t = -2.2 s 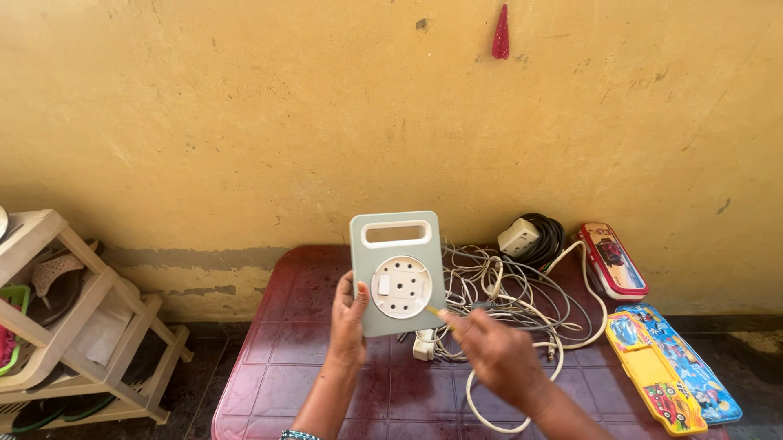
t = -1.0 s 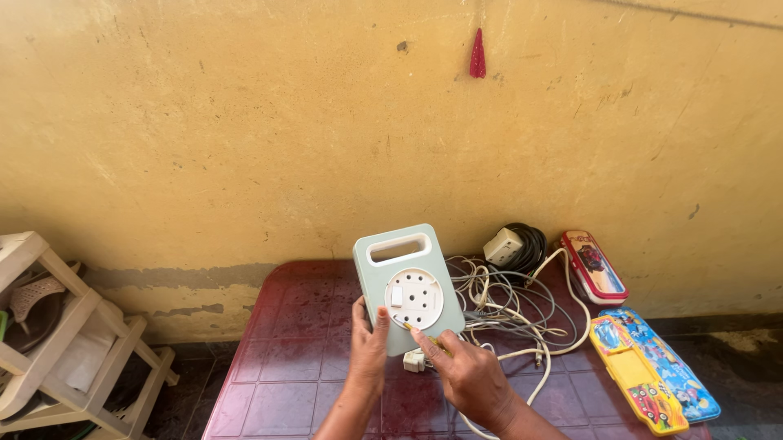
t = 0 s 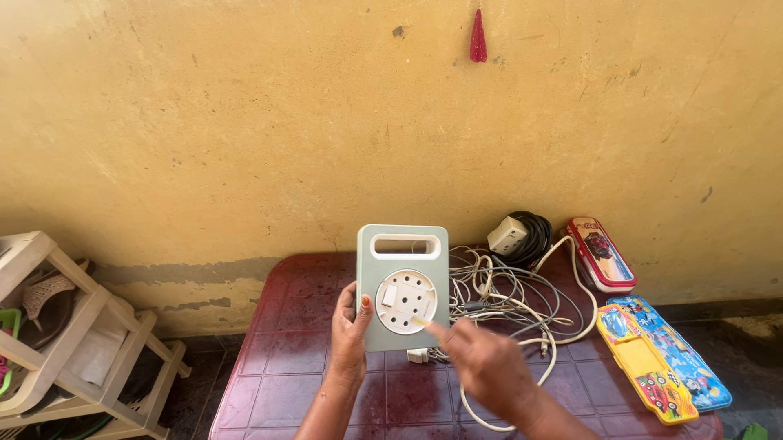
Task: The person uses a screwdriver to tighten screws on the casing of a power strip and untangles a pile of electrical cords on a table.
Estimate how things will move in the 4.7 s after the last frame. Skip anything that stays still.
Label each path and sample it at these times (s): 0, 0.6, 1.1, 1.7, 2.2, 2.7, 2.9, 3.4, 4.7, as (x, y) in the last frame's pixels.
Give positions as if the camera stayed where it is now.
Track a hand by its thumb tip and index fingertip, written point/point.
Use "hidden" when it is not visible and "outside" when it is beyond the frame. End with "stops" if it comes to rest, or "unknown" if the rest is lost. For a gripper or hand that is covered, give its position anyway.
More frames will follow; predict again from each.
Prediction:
pale green extension reel power strip: (403, 287) (419, 292) (379, 265) (401, 284) (428, 264) (356, 257) (289, 242) (251, 239) (223, 250)
yellow screwdriver: (426, 325) (437, 332) (497, 280) (471, 298) (489, 293) (561, 257) (510, 284) (462, 311) (483, 296)
grey power cord: (538, 297) (538, 297) (538, 297) (538, 297) (538, 297) (538, 297) (538, 297) (439, 314) (440, 314)
tangled pile of white cords: (492, 299) (492, 299) (492, 299) (492, 299) (492, 299) (492, 299) (492, 299) (436, 301) (433, 305)
left hand: (369, 296)/(367, 282) (399, 308)/(388, 294) (337, 282)/(355, 272) (352, 299)/(372, 274) (368, 315)/(376, 274) (318, 299)/(340, 269) (260, 292)/(280, 259) (220, 296)/(244, 256) (195, 305)/(214, 267)
right hand: (451, 344)/(430, 318) (444, 352)/(421, 318) (485, 284)/(488, 277) (452, 313)/(451, 284) (453, 302)/(455, 288) (538, 255)/(531, 252) (499, 291)/(497, 286) (446, 318)/(452, 329) (466, 302)/(467, 309)

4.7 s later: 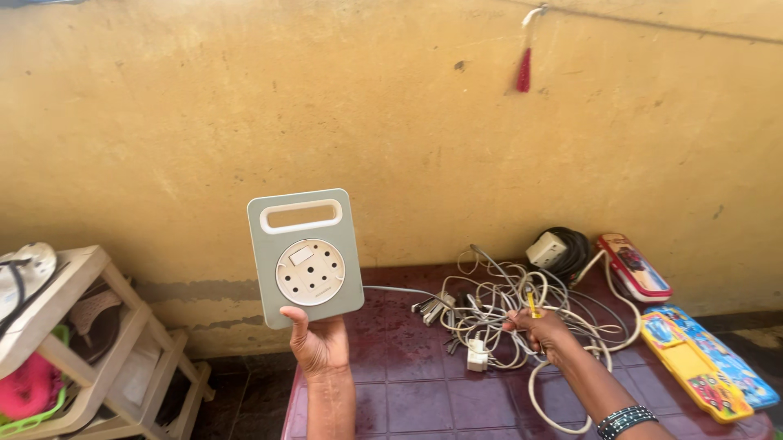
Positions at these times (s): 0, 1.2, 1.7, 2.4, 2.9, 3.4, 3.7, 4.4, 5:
pale green extension reel power strip: (305, 258) (363, 259) (395, 273) (373, 282) (383, 290) (401, 279) (347, 271) (380, 260) (368, 261)
yellow screwdriver: (531, 304) (395, 325) (397, 289) (416, 313) (397, 329) (389, 308) (441, 250) (436, 273) (410, 312)
grey power cord: (511, 318) (543, 316) stops
left hand: (286, 310)/(291, 276) (329, 311)/(340, 277) (358, 308)/(356, 284) (307, 307)/(333, 276) (312, 301)/(335, 277) (343, 301)/(357, 279) (292, 306)/(314, 278) (363, 318)/(370, 282) (336, 312)/(349, 278)
right hand: (515, 310)/(515, 317) (390, 336)/(381, 309) (398, 309)/(390, 281) (431, 322)/(414, 301) (427, 333)/(401, 323) (403, 321)/(393, 302) (441, 271)/(436, 261) (419, 280)/(422, 258) (411, 319)/(399, 290)

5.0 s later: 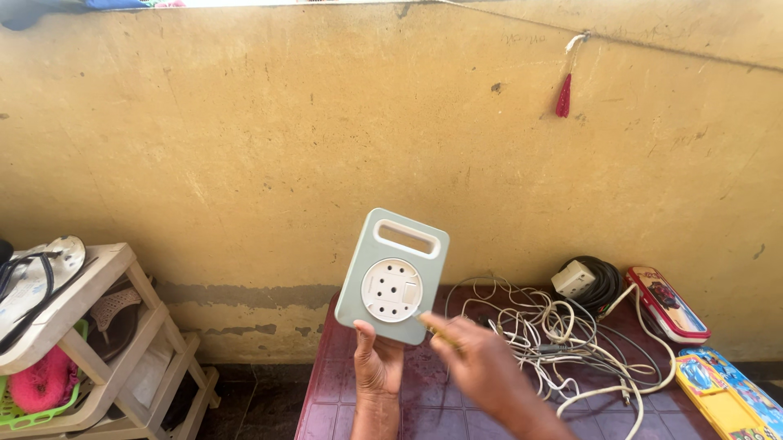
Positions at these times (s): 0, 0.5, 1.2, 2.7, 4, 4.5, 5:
pale green extension reel power strip: (393, 276) (415, 275) (404, 287) (424, 295) (437, 301) (376, 284) (382, 280)
yellow screwdriver: (437, 331) (414, 320) (454, 307) (431, 329) (441, 328) (496, 273) (426, 329)
left hand: (360, 325)/(371, 292) (388, 326)/(390, 297) (364, 317)/(369, 293) (374, 318)/(384, 295) (400, 313)/(396, 298) (327, 307)/(342, 287) (343, 307)/(343, 289)
right hand: (437, 338)/(426, 308) (416, 347)/(406, 316) (459, 320)/(450, 290) (448, 354)/(435, 329) (444, 341)/(435, 321) (507, 291)/(500, 273) (426, 342)/(417, 316)

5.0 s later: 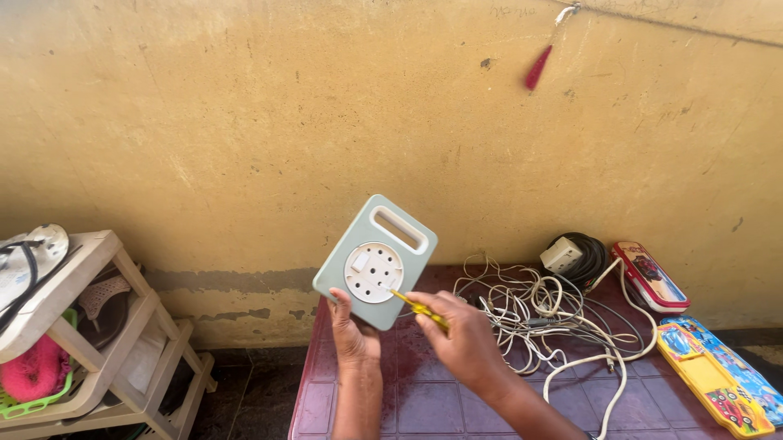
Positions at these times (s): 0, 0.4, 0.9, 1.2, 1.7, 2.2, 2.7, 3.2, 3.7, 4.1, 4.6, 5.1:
pale green extension reel power strip: (376, 262) (388, 264) (394, 270) (386, 270) (391, 277) (403, 286) (387, 261) (346, 265) (344, 258) (341, 256) (359, 244) (232, 207)
yellow screwdriver: (420, 308) (378, 294) (397, 282) (438, 259) (422, 299) (409, 315) (387, 279) (544, 265) (482, 285) (466, 293) (489, 158) (539, 221)
grey power cord: (573, 323) (573, 323) (573, 323) (573, 323) (573, 323) (573, 323) (573, 323) (573, 323) (502, 290) (482, 290) (509, 162) (543, 212)
tangled pile of white cords: (526, 313) (526, 313) (526, 313) (526, 313) (526, 313) (526, 313) (526, 313) (526, 313) (497, 312) (498, 315) (503, 310) (518, 313)
left hand: (336, 289)/(336, 271) (349, 292)/(350, 273) (373, 289)/(362, 277) (339, 289)/(346, 268) (333, 286)/(354, 263) (341, 286)/(366, 266) (344, 287)/(344, 268) (312, 293)/(327, 273) (310, 291)/(323, 271) (306, 293)/(318, 270) (319, 293)/(334, 256) (216, 304)/(225, 222)
right hand: (420, 321)/(411, 295) (404, 319)/(380, 290) (413, 305)/(391, 273) (440, 272)/(422, 255) (448, 292)/(432, 289) (438, 312)/(413, 312) (395, 285)/(386, 273) (536, 277)/(546, 275) (486, 300)/(481, 290) (477, 310)/(475, 302) (499, 156)/(514, 153) (531, 241)/(523, 232)

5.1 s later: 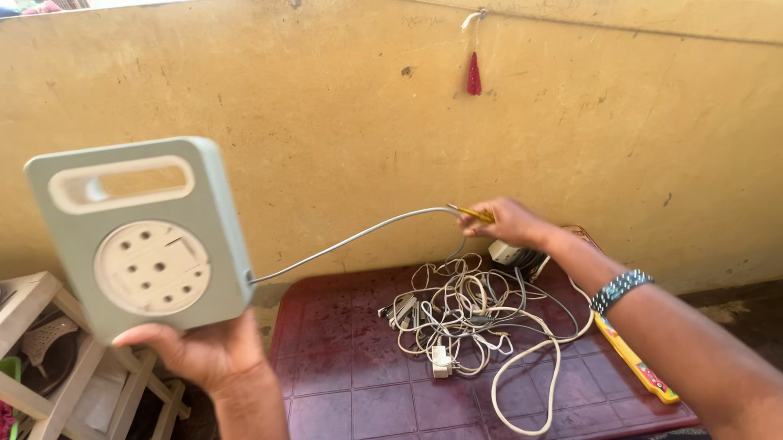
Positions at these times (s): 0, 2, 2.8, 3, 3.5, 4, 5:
pale green extension reel power strip: (139, 240) (306, 248) (319, 250) (334, 253) (367, 256) (379, 254) (381, 268)
yellow screwdriver: (472, 214) hidden (406, 307) (393, 305) (386, 317) (377, 300) (415, 299)
grey power cord: (447, 210) hidden (545, 317) stops
left hand: (123, 338)/(140, 254) (280, 296)/(294, 266) (290, 302)/(302, 271) (304, 302)/(315, 273) (332, 300)/(342, 274) (345, 299)/(353, 274) (341, 299)/(349, 278)

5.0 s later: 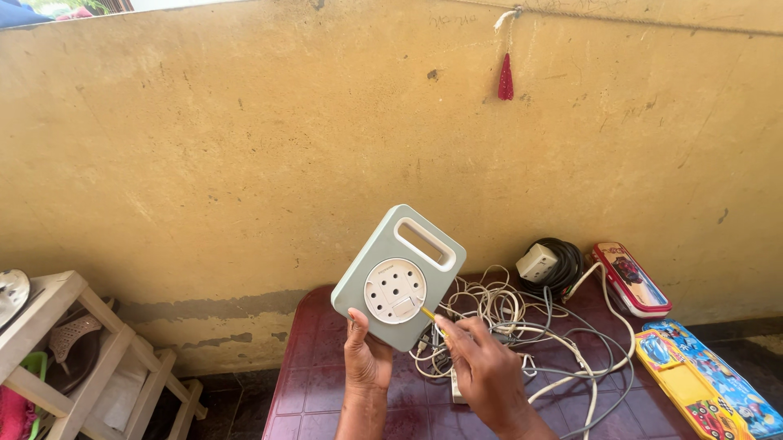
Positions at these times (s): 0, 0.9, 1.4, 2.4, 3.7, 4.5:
pale green extension reel power strip: (398, 277) (398, 274) (421, 278) (409, 287) (419, 279) (362, 274)
yellow screwdriver: (431, 315) (427, 321) (417, 302) (416, 343) (413, 322) (444, 275)
left hand: (353, 310)/(364, 286) (358, 310)/(367, 287) (387, 316)/(387, 291) (344, 304)/(364, 281) (361, 305)/(379, 282) (305, 315)/(331, 281)
right hand: (451, 339)/(446, 311) (436, 345)/(429, 313) (428, 331)/(418, 293) (438, 363)/(423, 340) (411, 334)/(405, 312) (431, 291)/(435, 277)

